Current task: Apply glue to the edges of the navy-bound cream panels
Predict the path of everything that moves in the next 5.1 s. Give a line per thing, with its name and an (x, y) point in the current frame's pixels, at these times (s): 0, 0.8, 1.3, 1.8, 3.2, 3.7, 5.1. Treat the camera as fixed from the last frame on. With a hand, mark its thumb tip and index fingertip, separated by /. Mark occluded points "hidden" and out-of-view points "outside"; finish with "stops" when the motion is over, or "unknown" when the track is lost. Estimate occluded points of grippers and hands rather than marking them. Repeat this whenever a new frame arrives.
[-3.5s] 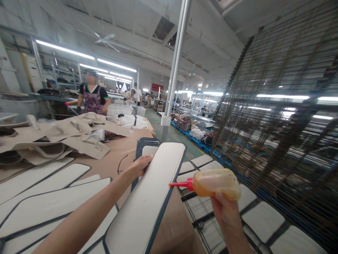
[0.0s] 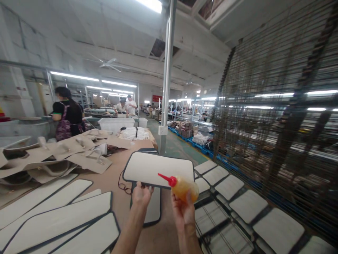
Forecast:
glue bottle with red nozzle: (183, 188) (198, 186) (209, 199) (247, 183) (256, 199) (253, 199) (227, 189)
navy-bound cream panel: (158, 170) (170, 179) (166, 182) (154, 197) hidden (154, 195) (163, 199)
left hand: (145, 182)/(146, 179) (151, 187)/(156, 181) (169, 166)/(170, 166) (163, 177)/(166, 182) unknown
right hand: (190, 189)/(186, 185) (203, 187)/(201, 185) (218, 199)/(214, 195) (254, 186)/(253, 174) (260, 205)/(258, 180) (255, 203)/(261, 189) (227, 192)/(234, 183)

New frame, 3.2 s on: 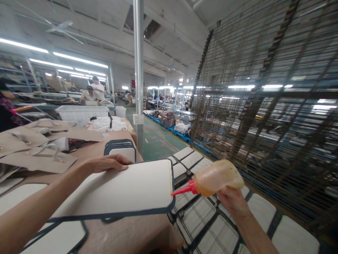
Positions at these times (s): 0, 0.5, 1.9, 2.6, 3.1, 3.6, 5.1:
glue bottle with red nozzle: (215, 179) (214, 179) (193, 174) (186, 180) (181, 185) (177, 190) hidden
navy-bound cream panel: hidden (120, 191) (132, 192) (132, 190) (131, 186) (131, 177) (186, 193)
right hand: (217, 184)/(219, 162) (214, 182)/(220, 170) (192, 176)/(200, 167) (184, 183)/(193, 170) (179, 188)/(188, 174) (175, 195)/(184, 179) unknown

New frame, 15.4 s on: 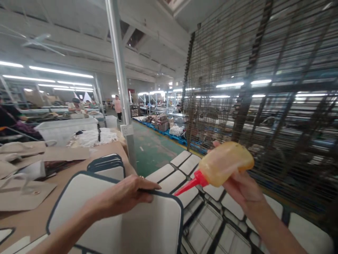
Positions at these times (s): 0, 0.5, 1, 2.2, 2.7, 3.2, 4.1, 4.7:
glue bottle with red nozzle: (223, 164) (256, 182) (232, 187) (217, 182) (220, 187) (224, 193) (229, 199) (232, 198)
navy-bound cream panel: (116, 222) outside outside outside outside outside outside (120, 248)
left hand: (151, 198)/(160, 195) (196, 246)/outside outside (137, 203)/(136, 212) (137, 199)/(136, 204) (138, 197)/(138, 200) unknown
right hand: (231, 167)/(219, 146) (271, 189)/(240, 159) (241, 193)/(215, 164) (224, 188)/(221, 179) (226, 194)/(219, 164) (232, 203)/(215, 165) (236, 208)/(227, 182) (233, 202)/(236, 189)

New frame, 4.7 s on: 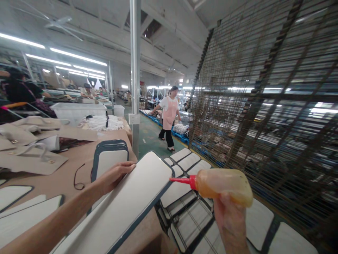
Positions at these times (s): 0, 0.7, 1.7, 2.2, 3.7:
glue bottle with red nozzle: (221, 186) (212, 182) (205, 181) (206, 183) (203, 197)
navy-bound cream panel: (121, 210) (129, 205) (128, 202) (131, 202) (136, 191)
left hand: (139, 168)/(138, 171) (138, 170)/(133, 173) (144, 157)/(140, 159) (145, 154)/(142, 155) (145, 147)/(142, 149)
right hand: (221, 189)/(226, 180) (212, 184)/(217, 176) (204, 185)/(212, 171) (206, 188)/(213, 171) (203, 206)/(210, 180)

